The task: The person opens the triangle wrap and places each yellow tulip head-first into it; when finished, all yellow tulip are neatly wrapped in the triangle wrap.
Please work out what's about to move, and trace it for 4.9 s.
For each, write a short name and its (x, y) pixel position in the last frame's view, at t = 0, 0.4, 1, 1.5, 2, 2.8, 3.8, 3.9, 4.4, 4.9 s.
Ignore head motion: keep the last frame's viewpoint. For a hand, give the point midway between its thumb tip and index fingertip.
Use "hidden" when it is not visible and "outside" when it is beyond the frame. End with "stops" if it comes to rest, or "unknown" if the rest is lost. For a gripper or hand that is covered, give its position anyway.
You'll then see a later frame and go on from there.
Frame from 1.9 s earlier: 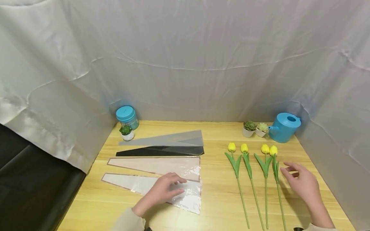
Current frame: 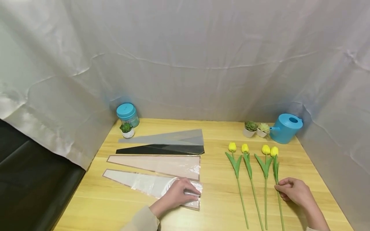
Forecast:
yellow tulip: (277, 183) (277, 183) (277, 183) (277, 183) (279, 181) (275, 170) (231, 173) (228, 174) (215, 176) (207, 178)
left hand: (200, 196) (200, 194) (198, 188) (197, 186) (195, 184) (194, 181) (194, 180) (194, 180) (199, 179) (203, 177)
right hand: (277, 186) (277, 186) (276, 186) (277, 186) (279, 181) (273, 169) (231, 173) (228, 174) (213, 178) (205, 180)

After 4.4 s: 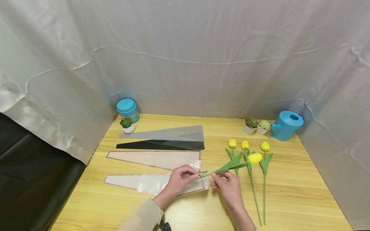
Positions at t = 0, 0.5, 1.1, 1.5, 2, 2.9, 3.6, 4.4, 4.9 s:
yellow tulip: (214, 173) (207, 174) (206, 177) (207, 183) (208, 184) (209, 185) (207, 180) (188, 181) (184, 181)
left hand: (199, 175) (203, 173) (200, 173) (200, 174) (200, 175) (200, 175) (203, 177) (208, 177) (206, 176)
right hand: (213, 174) (205, 176) (211, 177) (235, 166) (236, 177) (235, 183) (236, 177) (216, 179) (213, 176)

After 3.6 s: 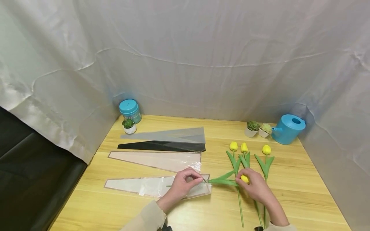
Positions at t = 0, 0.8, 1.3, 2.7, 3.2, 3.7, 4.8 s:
yellow tulip: (208, 182) (188, 183) (184, 182) (169, 182) (168, 182) stops
right hand: (236, 180) (216, 181) (214, 179) (206, 181) (207, 182) (209, 180) (253, 174)

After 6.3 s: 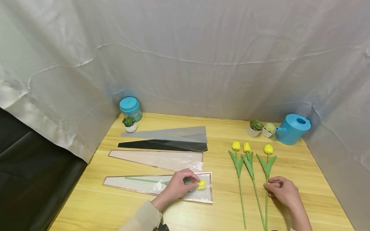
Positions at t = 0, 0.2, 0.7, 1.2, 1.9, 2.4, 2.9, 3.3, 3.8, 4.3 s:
yellow tulip: (267, 179) (267, 179) (268, 179) (268, 179) (268, 179) (268, 179) (268, 179) (271, 174) (268, 169) (261, 161)
left hand: (201, 183) (201, 183) (202, 178) (201, 165) (200, 162) (197, 157) (195, 155) (195, 153) (198, 154) (198, 156)
right hand: (267, 182) (267, 183) (267, 184) (268, 184) (268, 184) (268, 184) (268, 184) (271, 177) (266, 171) (258, 162)

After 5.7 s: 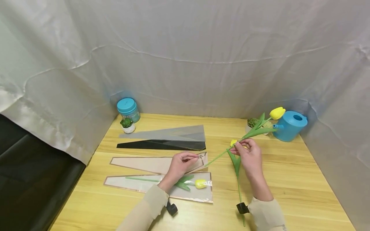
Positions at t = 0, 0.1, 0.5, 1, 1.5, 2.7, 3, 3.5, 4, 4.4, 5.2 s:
yellow tulip: (237, 144) (235, 144) (228, 147) (223, 149) (221, 150) (235, 144) (223, 149) (215, 152) (212, 155) (214, 156) (212, 161)
right hand: (237, 143) (235, 144) (227, 148) (222, 151) (220, 151) (233, 146) (221, 150) (214, 154) (210, 158) (214, 158) (237, 148)

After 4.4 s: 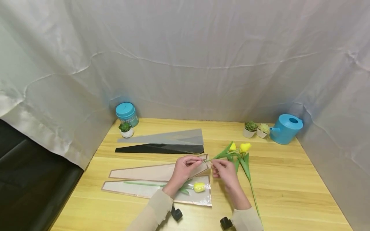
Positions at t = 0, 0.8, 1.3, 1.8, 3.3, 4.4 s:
yellow tulip: (212, 159) (210, 164) (210, 164) (210, 163) (193, 168) (188, 168)
left hand: (203, 161) (203, 163) (203, 164) (203, 163) (207, 164) (211, 165)
right hand: (212, 161) (235, 150) (236, 155) (236, 157) (218, 164) (214, 166)

